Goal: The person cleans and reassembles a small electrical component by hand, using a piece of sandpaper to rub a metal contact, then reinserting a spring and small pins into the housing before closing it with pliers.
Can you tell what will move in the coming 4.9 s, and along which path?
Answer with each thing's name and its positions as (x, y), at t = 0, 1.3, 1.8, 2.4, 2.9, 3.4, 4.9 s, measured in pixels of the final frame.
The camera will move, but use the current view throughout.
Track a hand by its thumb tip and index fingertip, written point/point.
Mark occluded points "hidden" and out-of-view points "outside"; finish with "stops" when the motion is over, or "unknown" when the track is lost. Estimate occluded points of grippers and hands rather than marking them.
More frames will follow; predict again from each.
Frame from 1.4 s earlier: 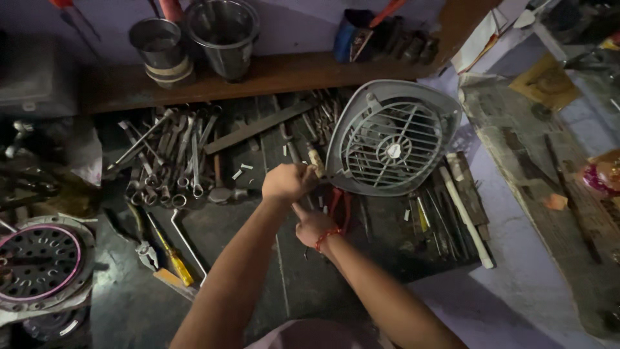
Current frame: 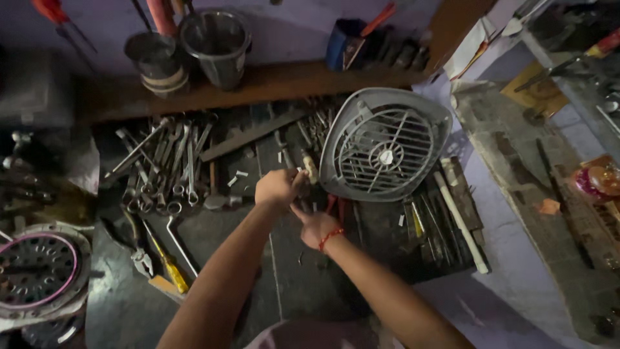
small brown piece of sandpaper: (304, 206) (329, 187) (326, 188) (331, 200) (303, 205) (299, 205) hidden
dark rusty flat metal component: (304, 190) (283, 197) (288, 199) (293, 201) (306, 194) (306, 193) (295, 190)
left hand: (306, 173)/(300, 179) (324, 194)/(330, 194) (318, 197)/(316, 192) (294, 189)/(286, 189) (301, 182)/(298, 185) (301, 177)/(289, 189) (290, 166)/(280, 179)
right hand: (306, 232)/(290, 207) (340, 189)/(328, 184) (334, 192)/(329, 189) (326, 196)/(327, 190) (295, 204)/(297, 198) (286, 235)/(289, 204) (296, 239)/(281, 205)

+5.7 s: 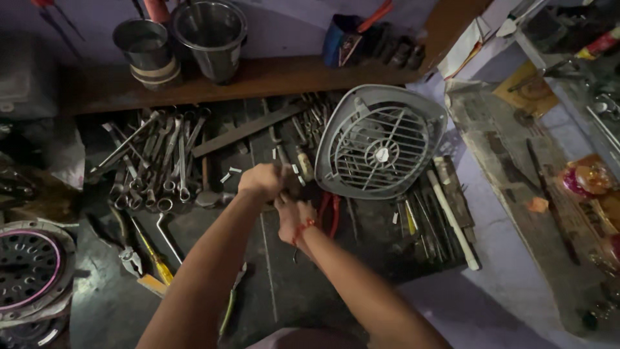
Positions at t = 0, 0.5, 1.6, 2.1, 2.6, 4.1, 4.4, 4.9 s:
right hand: (285, 231)/(277, 201) (286, 233)/(274, 200) (283, 227)/(271, 199) (279, 222)/(271, 198) stops

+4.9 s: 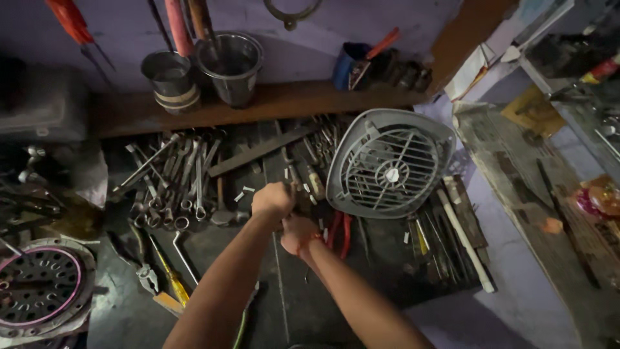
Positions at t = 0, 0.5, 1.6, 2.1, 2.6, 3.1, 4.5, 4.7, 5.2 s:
right hand: (286, 236)/(281, 213) (289, 237)/(282, 216) (297, 248)/(286, 217) (294, 243)/(285, 221) (293, 243)/(287, 217) (294, 244)/(286, 215) (293, 245)/(285, 220) stops

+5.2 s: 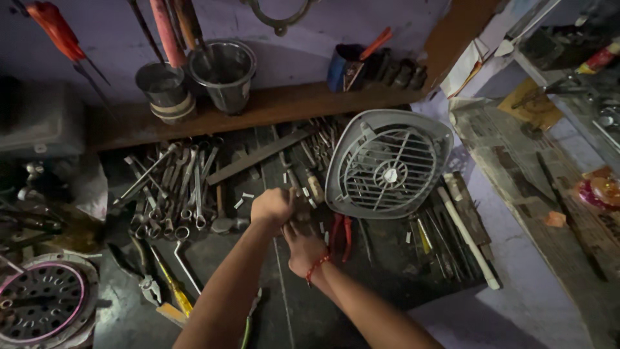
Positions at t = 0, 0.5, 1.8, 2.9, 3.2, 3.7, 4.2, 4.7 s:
small brown piece of sandpaper: (295, 224) (295, 225) (332, 240) (304, 226) stops
dark rusty flat metal component: (300, 210) (300, 208) (293, 222) (308, 210) stops
left hand: (295, 188)/(288, 203) (294, 190)/(285, 204) (279, 210)/(283, 221) (308, 189)/(296, 205) (309, 192)/(297, 207) (308, 188)/(298, 203) stops
right hand: (294, 253)/(284, 222) (302, 253)/(290, 222) (350, 237)/(334, 240) (303, 246)/(295, 222) (299, 253)/(290, 224) (299, 259)/(294, 221) (294, 260)/(294, 220) (282, 258)/(292, 213)

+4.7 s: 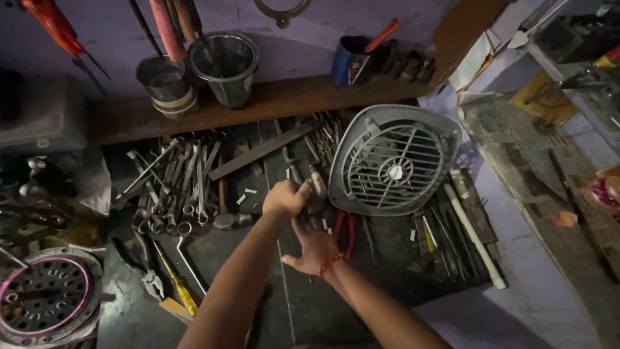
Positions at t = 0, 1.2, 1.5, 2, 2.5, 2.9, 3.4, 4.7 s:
left hand: (310, 183)/(297, 196) (309, 183)/(299, 197) (313, 186)/(302, 198) (311, 183)/(304, 199) (319, 189)/(305, 206) (316, 185)/(306, 209) (309, 189)/(301, 198) (308, 186)/(299, 198)
right hand: (283, 254)/(294, 209) (284, 265)/(295, 216) (279, 244)/(293, 217) (284, 247)/(293, 209) (293, 259)/(299, 219) (286, 250)/(296, 214) (286, 232)/(290, 216) (298, 231)/(296, 221)

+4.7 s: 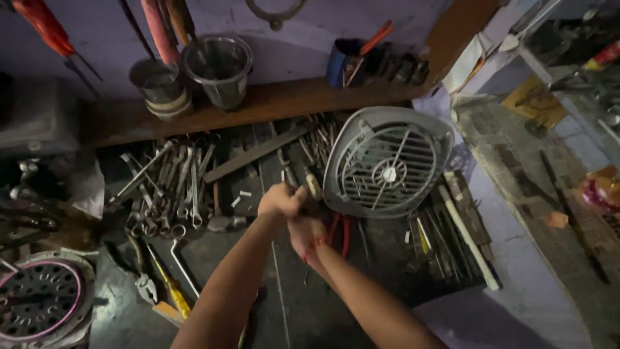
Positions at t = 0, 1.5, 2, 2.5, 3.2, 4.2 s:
small brown piece of sandpaper: hidden (330, 229) (311, 233) (303, 219) hidden (306, 227)
dark rusty flat metal component: (307, 206) (289, 206) (287, 209) (309, 208) (314, 218) (311, 214)
left hand: (305, 189)/(296, 201) (280, 180)/(280, 193) (275, 181)/(273, 194) (308, 191)/(301, 195) (324, 204)/(305, 209) (316, 197)/(301, 208)
right hand: (296, 234)/(293, 224) (331, 237)/(326, 228) (309, 245)/(313, 223) (300, 247)/(294, 212) (298, 249)/(290, 225) (291, 258)/(296, 222)

